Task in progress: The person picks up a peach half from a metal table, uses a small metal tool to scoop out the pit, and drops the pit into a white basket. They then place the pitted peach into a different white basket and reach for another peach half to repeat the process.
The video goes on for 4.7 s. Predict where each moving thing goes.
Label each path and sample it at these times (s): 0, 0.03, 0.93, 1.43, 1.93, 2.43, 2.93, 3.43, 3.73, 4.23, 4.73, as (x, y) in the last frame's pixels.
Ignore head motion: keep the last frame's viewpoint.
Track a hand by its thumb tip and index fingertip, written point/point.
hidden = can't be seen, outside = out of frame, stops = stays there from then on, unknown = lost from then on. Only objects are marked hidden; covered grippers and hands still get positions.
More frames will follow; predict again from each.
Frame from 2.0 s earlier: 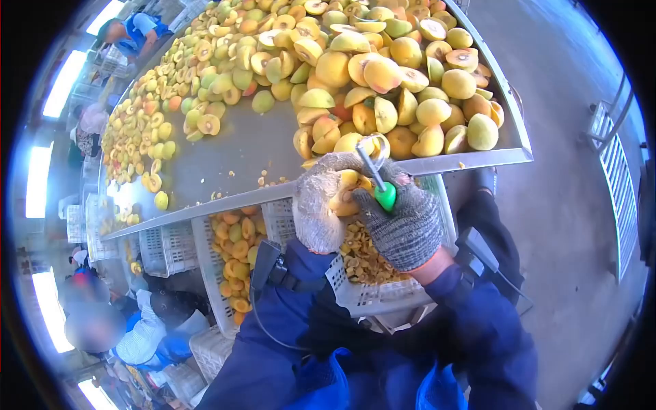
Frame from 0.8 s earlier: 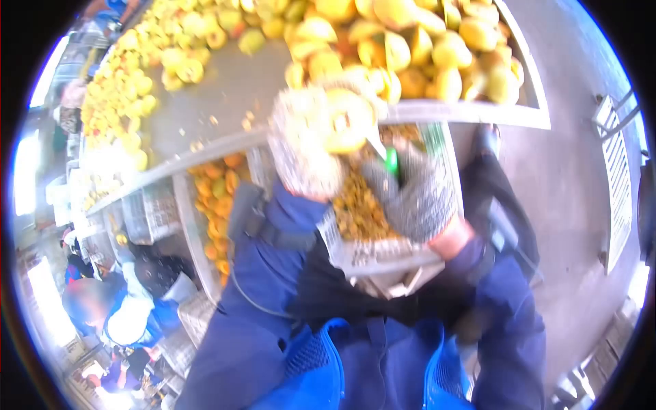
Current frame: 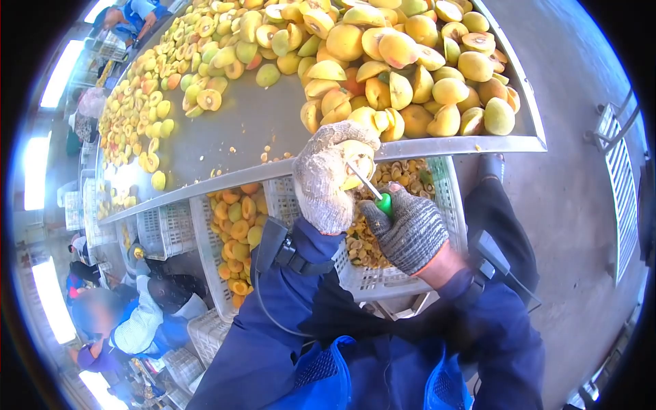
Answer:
green-handled metal pitting tool: (375, 193) (375, 193) (367, 201) (366, 206) (389, 242) (366, 215) (375, 174) (397, 157) (394, 156) (386, 189) (372, 189)
yellow peach half: (354, 164) (354, 164) (354, 171) (353, 178) hidden hidden hidden hidden hidden hidden hidden
orange-fleshed peach half: (311, 116) (311, 116) (311, 116) (311, 116) (311, 116) (276, 120) (356, 153) (355, 162) (356, 162) (358, 163) (356, 168)
left hand: (353, 170)/(347, 142) (357, 164)/(354, 136) (358, 162)/(356, 144) (323, 145)/(361, 150) (242, 172)/(246, 156) (272, 109)/(279, 106) (328, 122)/(363, 119) (353, 147)/(361, 132) (362, 140)/(373, 130) (332, 130)/(372, 135) (351, 170)/(350, 147)
right hand: (366, 211)/(386, 204) (365, 211)/(384, 205) (351, 218)/(355, 223) (369, 232)/(388, 262) (389, 251)/(404, 243) (364, 238)/(378, 225) (372, 193)/(392, 186) (369, 173)/(385, 154) (371, 173)/(379, 151) (375, 209)/(387, 195) (366, 206)/(380, 195)

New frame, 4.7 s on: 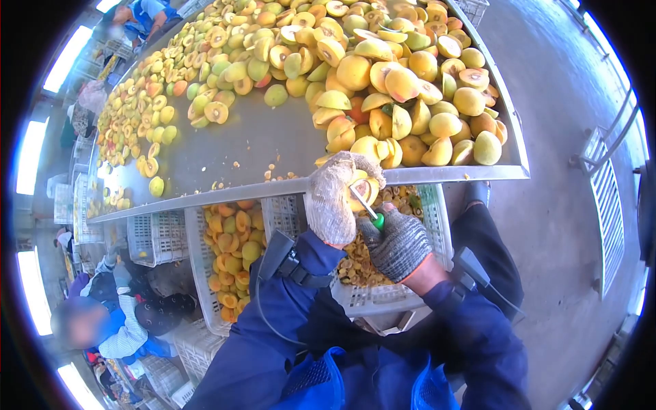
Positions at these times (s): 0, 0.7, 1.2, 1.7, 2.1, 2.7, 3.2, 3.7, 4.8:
green-handled metal pitting tool: (371, 211) (370, 220) (375, 224) (372, 261) (370, 254) (403, 208) (404, 173) (417, 176) (369, 200)
orange-fleshed peach half: (362, 192) (362, 198) (372, 204) (348, 204) hidden hidden hidden hidden hidden
yellow peach half: (324, 160) (324, 160) (324, 160) (324, 160) (324, 160) (356, 186) (370, 185) (384, 185) (354, 181)
left hand: (358, 193)/(358, 173) (354, 164)/(377, 178) (359, 169)/(385, 193) (326, 157)/(359, 181) (256, 189)/(246, 177) (362, 198)/(351, 168) (352, 160)/(381, 162) (380, 199)/(384, 157) (335, 156)/(357, 158)
right hand: (365, 226)/(378, 216) (354, 236)/(359, 249) (379, 247)/(387, 277) (355, 280)/(358, 272) (369, 269)/(388, 263) (390, 233)/(392, 240) (385, 191)/(388, 202) (399, 191)/(396, 199) (362, 213)/(382, 211)

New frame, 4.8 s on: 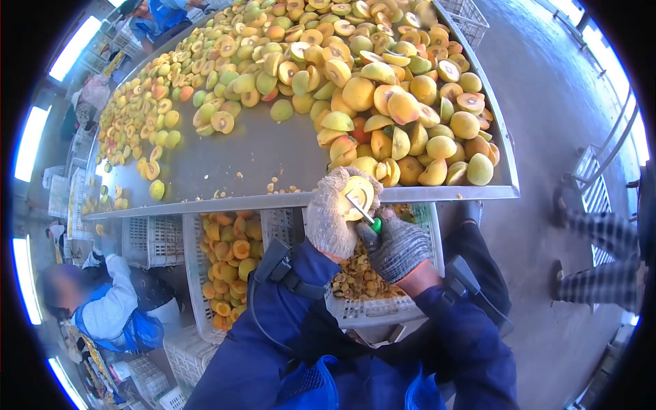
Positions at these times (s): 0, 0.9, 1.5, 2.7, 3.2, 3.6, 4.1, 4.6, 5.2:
green-handled metal pitting tool: (368, 216) (360, 220) (356, 222) (352, 223) (357, 224) (355, 219) (358, 222) (358, 222) (366, 220)
left hand: (340, 174)/(360, 177) (336, 178)/(350, 177) (353, 184)/(362, 188) (332, 187)/(344, 182) (360, 189)/(364, 191) (362, 191)/(364, 188) (358, 189)/(360, 181) (365, 194)/(367, 191) (332, 166)/(356, 168)
right hand: (362, 228)/(380, 226) (355, 230)/(364, 223) (348, 246)/(346, 232) (346, 238)/(349, 230) (349, 250)/(350, 240) (347, 251)/(337, 236) (348, 249)/(349, 242) (347, 259)/(344, 245) (357, 234)/(377, 228)

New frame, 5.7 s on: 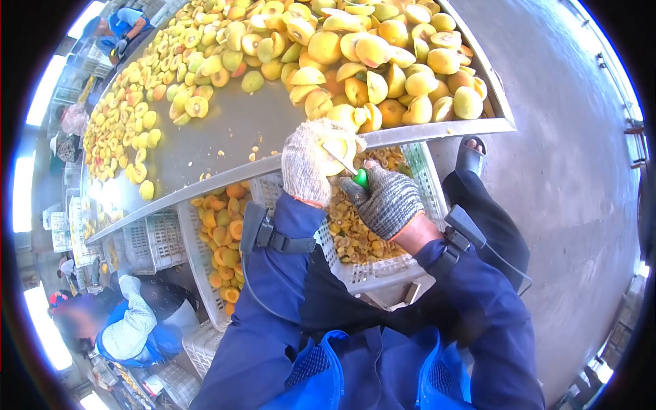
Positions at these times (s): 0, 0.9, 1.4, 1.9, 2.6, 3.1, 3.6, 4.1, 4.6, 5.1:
green-handled metal pitting tool: (354, 171) (359, 186) (361, 192) (362, 197) (359, 186) (363, 233) (361, 200) (368, 165) (351, 167) (346, 174)
yellow peach half: (337, 151) (356, 164) (356, 169) (362, 170) (355, 163) (260, 170) hidden hidden hidden hidden
pale yellow peach half: (304, 93) (304, 93) (304, 93) (304, 93) (304, 93) (304, 93) (306, 86) (325, 126) (330, 138) (330, 146)
left hand: (348, 144)/(353, 140) (369, 164)/(363, 154) (363, 160)/(367, 154) (361, 157)/(367, 147) (346, 136)/(368, 147) (272, 178)/(278, 170) (308, 85)/(301, 86) (290, 104)/(329, 100) (303, 109)/(339, 109) (309, 112)/(342, 121)
right hand: (344, 186)/(366, 182) (360, 221)/(347, 204) (352, 219)/(348, 214) (342, 228)/(341, 229) (364, 204)/(371, 237) (354, 254)/(360, 250) (355, 215)/(361, 227) (354, 187)/(372, 184) (345, 182)/(361, 173) (330, 197)/(343, 214)

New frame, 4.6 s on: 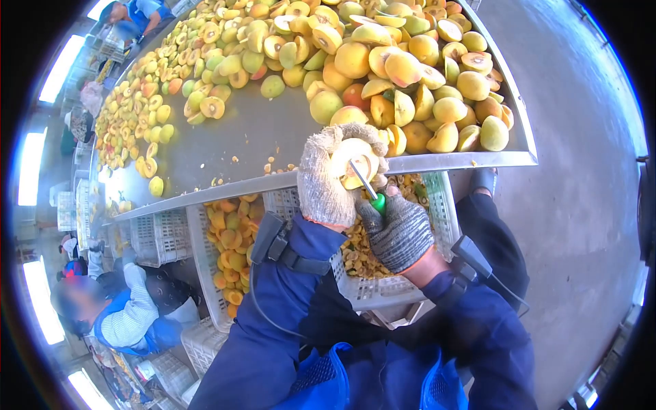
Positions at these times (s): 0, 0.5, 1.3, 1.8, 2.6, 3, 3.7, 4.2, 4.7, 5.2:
green-handled metal pitting tool: (371, 193) (366, 204) (381, 226) (390, 235) (387, 207) (376, 208) (391, 199) (393, 206) (368, 214) (364, 214)
pale yellow peach half: (353, 164) (352, 175) (363, 179) (291, 192) hidden hidden hidden hidden hidden hidden
green-skinned peach half: (326, 107) (326, 107) (326, 107) (326, 107) (288, 162) (339, 187) (359, 177) (350, 173) (351, 186) (361, 188)
left hand: (328, 132)/(365, 133) (334, 137)/(368, 149) (335, 140)/(376, 150) (295, 196)/(304, 175) (259, 132)/(305, 133) (311, 142)/(353, 159) (359, 188)/(366, 145) (314, 158)/(359, 140) (321, 156)/(347, 152) (344, 153)/(363, 154)
right hand: (363, 209)/(380, 199) (348, 227)/(359, 244) (373, 258)/(383, 277) (390, 251)/(402, 247) (371, 231)/(385, 230) (361, 229)/(383, 224) (384, 211)/(382, 237) (378, 223)/(383, 226) (356, 230)/(375, 226) (357, 228)/(360, 227)

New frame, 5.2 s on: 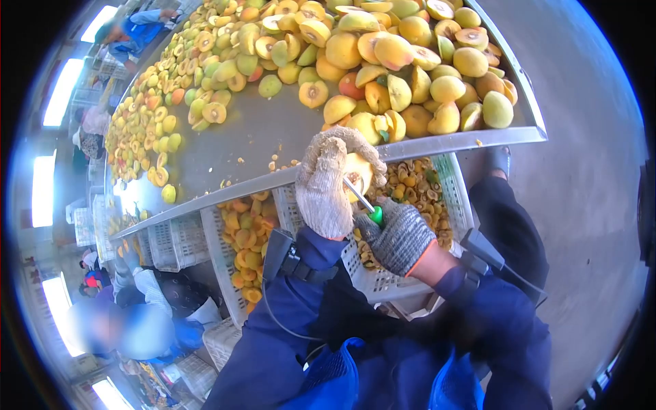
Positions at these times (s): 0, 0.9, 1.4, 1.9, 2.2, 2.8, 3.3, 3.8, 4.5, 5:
green-handled metal pitting tool: (367, 204) (401, 216) (400, 242) (403, 259) (407, 262) (406, 245) (304, 260) (271, 285) (421, 83) hidden
green-skinned peach half: (354, 176) (253, 179) (201, 280) (220, 296) (226, 290) (228, 269) (217, 281) (224, 294) hidden hidden
white plastic basket of pits: (404, 220) (404, 220) (372, 217) (370, 213) (384, 210) (371, 217) (385, 211) stops
left hand: (333, 143)/(355, 142) (231, 158)/(253, 138) (194, 278)/(193, 255) (208, 287)/(211, 275) (223, 282)/(222, 267) (215, 252)/(226, 246) (202, 270)/(219, 249) (224, 296)/(221, 261) (320, 177)/(317, 177) (342, 133)/(339, 133)
right hand: (361, 218)/(364, 217) (397, 230)/(410, 229) (386, 247)/(396, 252) (386, 261)/(396, 267) (395, 261)/(401, 271) (388, 244)/(399, 263) (290, 284)/(296, 275) (258, 309)/(267, 303) (400, 90)/(403, 87) (382, 102)/(395, 89)

